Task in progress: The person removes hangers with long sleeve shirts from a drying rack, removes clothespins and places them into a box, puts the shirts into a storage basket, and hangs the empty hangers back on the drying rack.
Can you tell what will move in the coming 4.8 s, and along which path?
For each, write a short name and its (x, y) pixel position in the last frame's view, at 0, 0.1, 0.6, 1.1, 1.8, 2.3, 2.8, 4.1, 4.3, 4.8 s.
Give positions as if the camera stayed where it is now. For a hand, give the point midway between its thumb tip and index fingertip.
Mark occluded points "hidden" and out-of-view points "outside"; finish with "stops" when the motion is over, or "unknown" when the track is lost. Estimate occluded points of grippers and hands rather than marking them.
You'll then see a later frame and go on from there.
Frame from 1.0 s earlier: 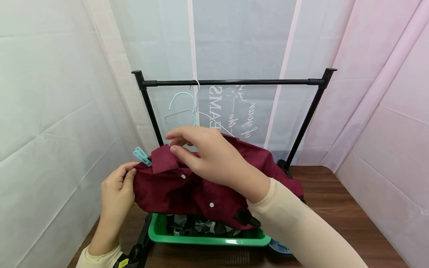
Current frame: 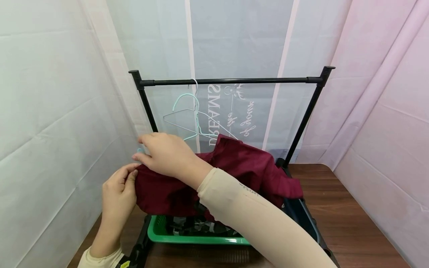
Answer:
teal clothespin: (141, 150) (140, 151) (141, 155) (141, 152) (138, 153) (180, 159) (214, 166) (277, 188) (280, 189) (286, 189)
maroon long sleeve shirt: (227, 168) (226, 168) (227, 171) (228, 172) (230, 173) (214, 201) (216, 195) (214, 190) stops
right hand: (138, 151) (137, 152) (136, 159) (136, 156) (130, 158) (173, 165) (211, 171) (279, 192) (283, 193) (288, 192)

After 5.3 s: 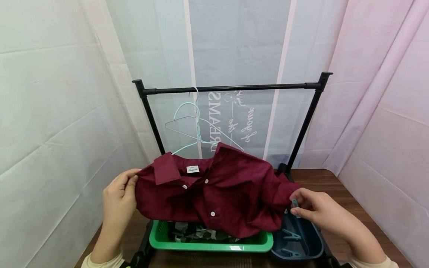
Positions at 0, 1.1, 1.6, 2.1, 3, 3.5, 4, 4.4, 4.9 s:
teal clothespin: (295, 203) (284, 238) stops
maroon long sleeve shirt: (214, 196) (217, 202) (218, 206) (220, 207) (220, 205) (221, 205) (221, 207) (222, 207) (226, 208)
mint green wire hanger: (198, 144) (213, 156) (219, 161) (222, 164) (228, 160) (224, 164) (221, 168) (219, 170) (211, 179)
left hand: (138, 174) (149, 178) (154, 179) (158, 181) (154, 191) (156, 192) (161, 195) (165, 193) (170, 195)
right hand: (295, 209) (291, 187) (282, 193) (286, 193) (291, 188) (291, 188) (288, 190) (286, 190) (282, 194)

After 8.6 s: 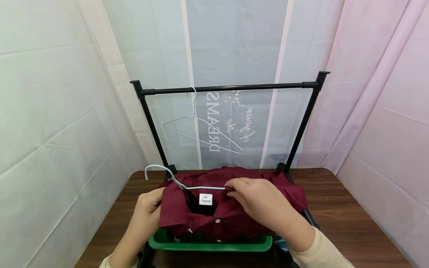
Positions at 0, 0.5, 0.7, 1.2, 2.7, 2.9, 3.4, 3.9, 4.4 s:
mint green wire hanger: (187, 189) (186, 187) (186, 187) (187, 188) (188, 186) (187, 186) (187, 184) (186, 183) (180, 177)
left hand: (176, 201) (174, 200) (173, 198) (174, 196) (174, 195) (174, 194) (174, 192) (172, 191) (166, 189)
right hand: (230, 194) (243, 194) (246, 195) (257, 197) (271, 202) (270, 201) (271, 200) (270, 202) (256, 211)

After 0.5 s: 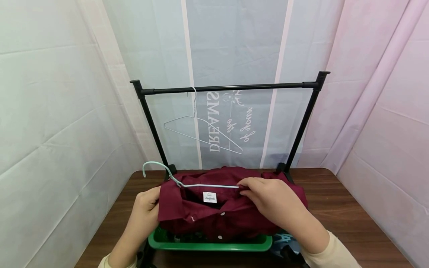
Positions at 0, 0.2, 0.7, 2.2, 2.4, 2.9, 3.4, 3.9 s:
mint green wire hanger: (186, 187) (186, 187) (187, 187) (188, 185) (187, 186) (187, 184) (186, 182) (180, 176)
left hand: (174, 199) (173, 198) (174, 195) (174, 194) (174, 194) (174, 192) (172, 190) (166, 188)
right hand: (242, 193) (246, 194) (257, 197) (270, 202) (270, 201) (271, 199) (270, 201) (256, 211)

